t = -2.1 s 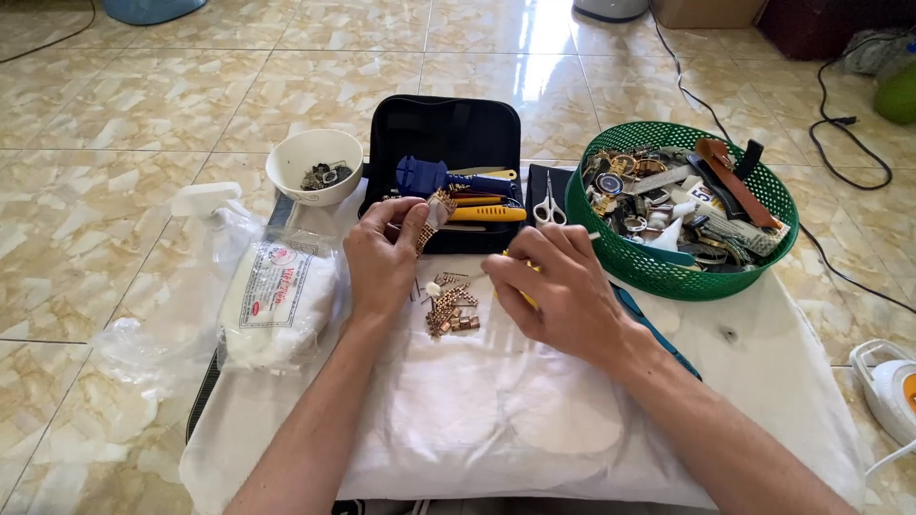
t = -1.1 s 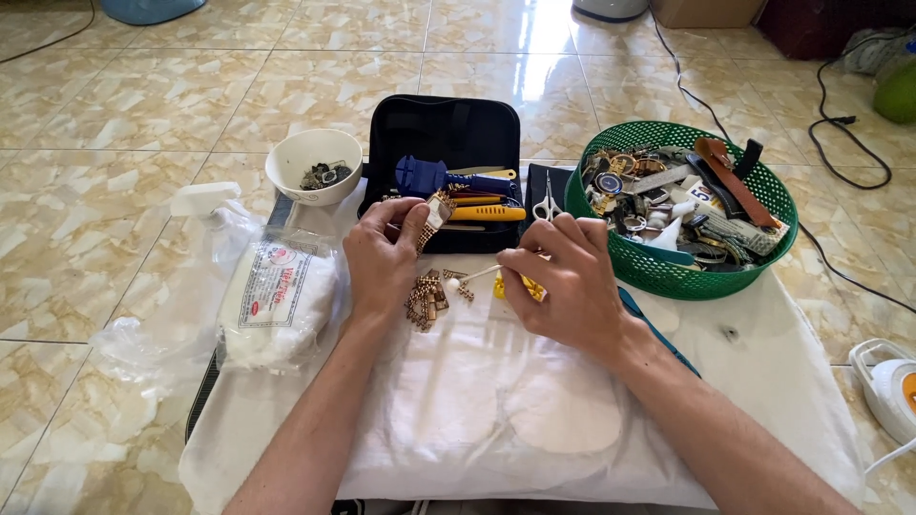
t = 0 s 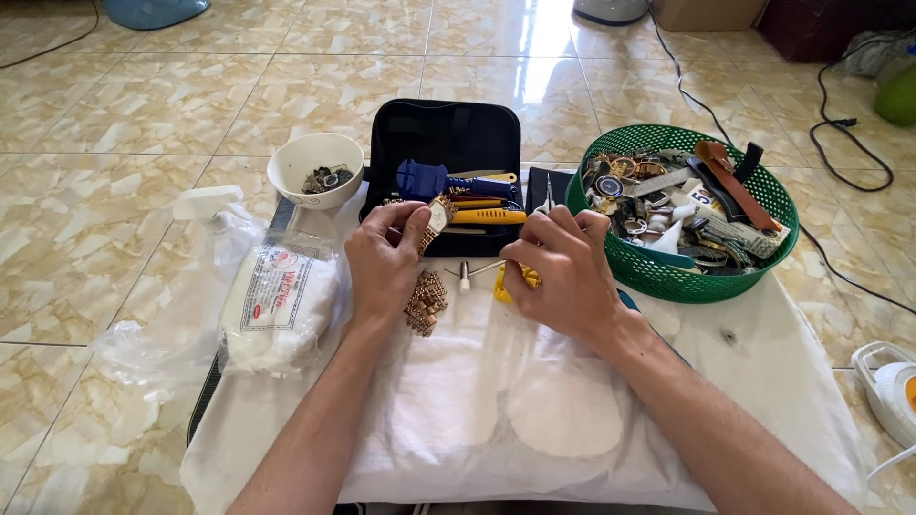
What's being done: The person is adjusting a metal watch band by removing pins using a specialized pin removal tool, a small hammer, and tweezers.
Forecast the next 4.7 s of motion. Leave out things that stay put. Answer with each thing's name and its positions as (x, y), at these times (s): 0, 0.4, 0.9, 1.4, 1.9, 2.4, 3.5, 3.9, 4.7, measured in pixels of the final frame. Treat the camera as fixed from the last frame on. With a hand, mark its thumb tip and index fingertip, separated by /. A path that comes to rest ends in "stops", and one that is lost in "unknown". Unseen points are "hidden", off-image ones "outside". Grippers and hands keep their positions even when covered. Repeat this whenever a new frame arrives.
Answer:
gold metal-band watch: (437, 216) (436, 216) (443, 219) (449, 222) (484, 240) (482, 261) (484, 254) (485, 248) (474, 244)
yellow band holder block: (515, 283) (515, 283) (515, 283) (515, 283) (497, 271) (500, 274) stops
small watchmaker's hammer: (497, 265) (483, 268) (500, 289) (518, 310) stops
left hand: (428, 210)/(427, 210) (428, 209)/(428, 209) (431, 210)/(430, 209) (439, 214)/(439, 211) (489, 242)/(491, 235) (498, 265)/(498, 251) (488, 265)/(486, 252) (493, 252)/(494, 245) (493, 260)/(481, 241)
right hand: (501, 262)/(504, 261) (489, 264)/(489, 258) (488, 290)/(491, 297) (503, 282)/(500, 258) (499, 301)/(500, 212) (489, 300)/(495, 252) (503, 267)/(504, 244) (506, 254)/(501, 254) (502, 244)/(494, 232)

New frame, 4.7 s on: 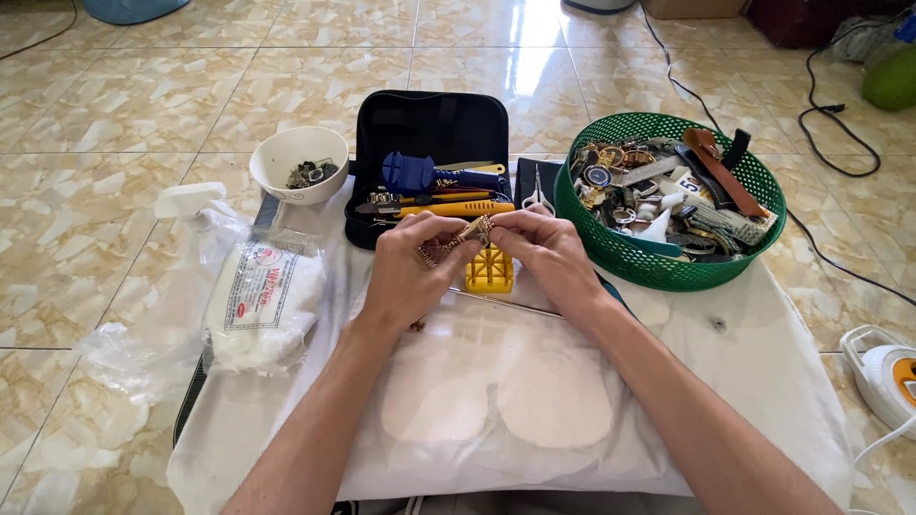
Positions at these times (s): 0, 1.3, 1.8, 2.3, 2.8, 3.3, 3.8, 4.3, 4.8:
gold metal-band watch: (464, 235) (481, 241) (482, 239) (484, 230) (482, 239) (487, 239) (487, 243) (487, 237) (487, 235)
left hand: (484, 250)/(471, 231) (475, 247)/(482, 230) (473, 242)/(486, 226) (471, 239)/(483, 222) (473, 245)/(485, 230) stops
right hand: (492, 234)/(483, 222) (501, 246)/(492, 233) (503, 242)/(493, 231) (483, 291)/(486, 208) (493, 287)/(491, 229) (504, 249)/(504, 240) (501, 256)/(503, 248) (516, 308)/(530, 295) (515, 298)/(523, 294)

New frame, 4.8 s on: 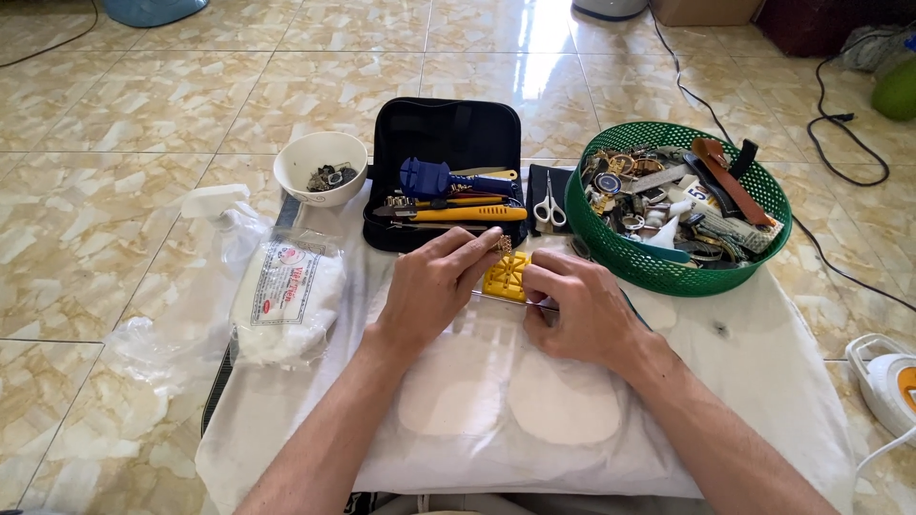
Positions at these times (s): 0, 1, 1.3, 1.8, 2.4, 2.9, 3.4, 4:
small watchmaker's hammer: (515, 302) (543, 246) (542, 221) (514, 238) (515, 243) (520, 248) (527, 239) (536, 228)
left hand: (497, 253)/(503, 236) (485, 251)/(501, 240) (485, 254)/(497, 241) (478, 245)/(498, 235) (476, 241)/(495, 229) (479, 245)/(492, 221) (483, 249)/(488, 230) (480, 241)/(484, 225)
right hand: (526, 306)/(534, 302) (563, 268)/(550, 262) (559, 239)/(548, 226) (535, 249)/(521, 238) (534, 249)/(521, 244) (500, 278)/(507, 239) (490, 292)/(505, 240) (540, 236)/(537, 230)

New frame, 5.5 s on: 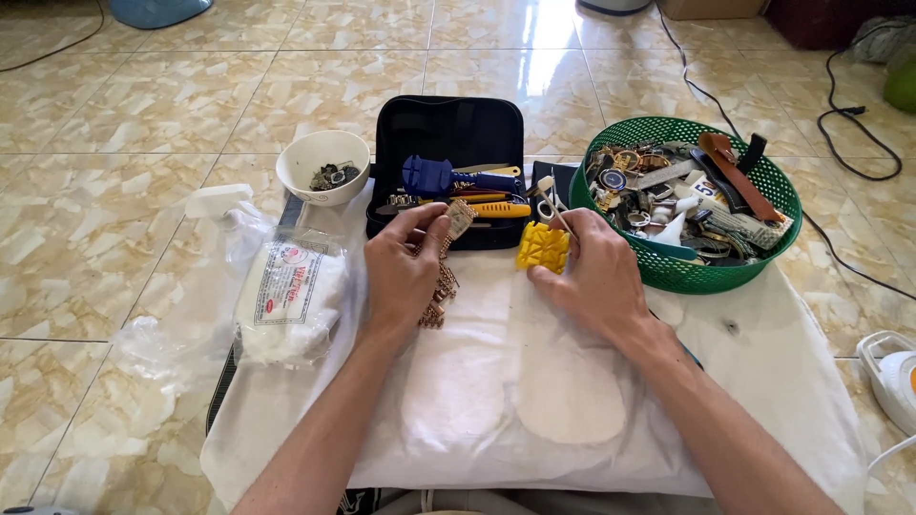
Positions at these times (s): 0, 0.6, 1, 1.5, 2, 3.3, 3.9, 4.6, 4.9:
gold metal-band watch: (457, 219) (413, 207) (397, 219) (385, 220) (428, 206) (496, 244) stops
yellow band holder block: (542, 248) (502, 274) (513, 277) stops
small watchmaker's hammer: (563, 219) (514, 255) (444, 244) (428, 252) (516, 228) (518, 211) stops
thin metal pin punch: hidden hidden (410, 264) (419, 258) (509, 218) stops
left hand: (449, 219)/(447, 206) (401, 205)/(398, 195) (382, 218)/(380, 212) (367, 218)/(363, 216) (422, 203)/(410, 190) (492, 248)/(500, 237) stops
right hand: (537, 270)/(551, 225) (495, 301)/(504, 250) (447, 256)/(447, 252) (430, 262)/(427, 254) (522, 231)/(523, 220) (512, 225)/(502, 218) (515, 219)/(504, 213) stops

